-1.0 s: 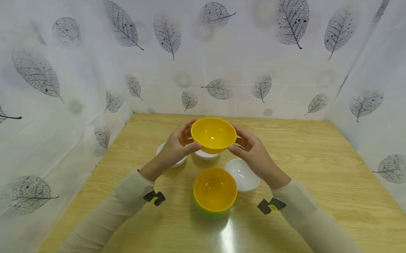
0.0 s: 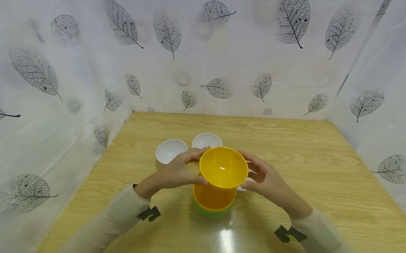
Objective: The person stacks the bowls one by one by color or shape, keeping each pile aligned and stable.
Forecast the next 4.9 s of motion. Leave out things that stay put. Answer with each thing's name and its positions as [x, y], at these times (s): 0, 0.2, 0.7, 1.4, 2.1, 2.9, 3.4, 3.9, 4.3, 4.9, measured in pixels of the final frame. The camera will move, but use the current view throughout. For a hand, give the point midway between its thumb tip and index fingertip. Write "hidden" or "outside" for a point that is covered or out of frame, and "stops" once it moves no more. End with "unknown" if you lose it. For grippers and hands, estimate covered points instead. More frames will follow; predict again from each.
yellow bowl: [223, 167] [222, 175] [218, 183] [214, 185] [214, 185] [214, 190] stops
left hand: [209, 164] [209, 172] [206, 182] [203, 186] [203, 186] [183, 154] [156, 123] [151, 129] [156, 139] [159, 146]
right hand: [239, 168] [237, 174] [232, 184] [228, 187] [229, 187] [242, 159] [208, 113] [180, 120] [179, 131] [177, 138]

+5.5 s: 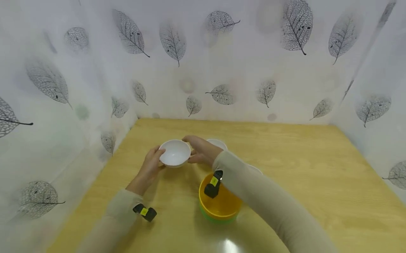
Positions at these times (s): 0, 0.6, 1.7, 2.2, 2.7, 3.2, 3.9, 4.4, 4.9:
white bowl: [174, 153] [187, 143] [216, 156] [225, 167] [227, 185] [225, 193] stops
left hand: [161, 148] [171, 140] [200, 156] [206, 164] [210, 182] [211, 192] [209, 195] [209, 196] [211, 193]
right hand: [185, 142] [201, 145] [234, 159] [243, 169] [245, 185] [242, 194] stops

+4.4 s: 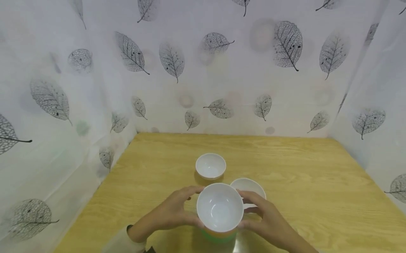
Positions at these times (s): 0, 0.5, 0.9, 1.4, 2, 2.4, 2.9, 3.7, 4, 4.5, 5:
white bowl: [211, 167] [211, 167] [211, 167] [211, 167] [211, 167] [211, 167] [211, 167] [214, 161] [217, 155] [221, 151] [227, 157]
left hand: [207, 209] [208, 206] [209, 206] [201, 172] [205, 149] [191, 148] [191, 151] [200, 158] [202, 152] [208, 154] [215, 160]
right hand: [237, 209] [238, 207] [238, 207] [250, 197] [249, 175] [256, 168] [237, 153] [223, 161] [226, 157] [231, 155] [240, 161]

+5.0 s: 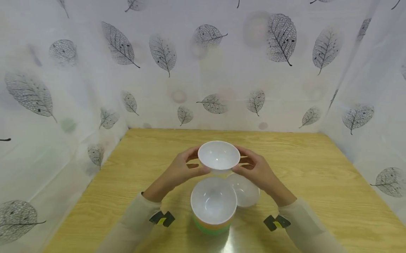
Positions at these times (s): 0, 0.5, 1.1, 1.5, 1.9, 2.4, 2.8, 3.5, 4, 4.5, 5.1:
white bowl: [219, 157] [218, 170] [214, 189] [212, 197] stops
white bowl: [244, 190] [244, 190] [244, 190] [244, 190] [244, 190] [244, 190] [244, 190] [244, 190] [244, 190] [244, 187] [246, 181]
left hand: [208, 158] [204, 168] [200, 189] [199, 197] [199, 199] [199, 191] [195, 160] [216, 136] [228, 158] [230, 169] [230, 166]
right hand: [233, 158] [235, 172] [229, 190] [228, 197] [228, 199] [240, 192] [255, 181] [263, 177] [263, 186] [256, 190] [256, 186]

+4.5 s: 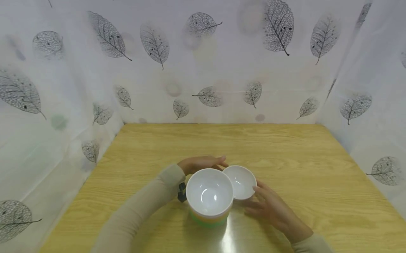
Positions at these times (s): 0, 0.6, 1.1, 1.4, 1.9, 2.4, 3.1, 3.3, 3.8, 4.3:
white bowl: [240, 183] [241, 177] [244, 161] [245, 155] [237, 151] [224, 161] [208, 187] [209, 188] [209, 190] [209, 191]
left hand: [227, 163] [227, 160] [228, 146] [229, 147] [225, 142] [211, 152] [198, 185] [198, 187] stops
right hand: [253, 184] [252, 180] [252, 167] [254, 161] [252, 155] [243, 159] [226, 186] [226, 187] unknown

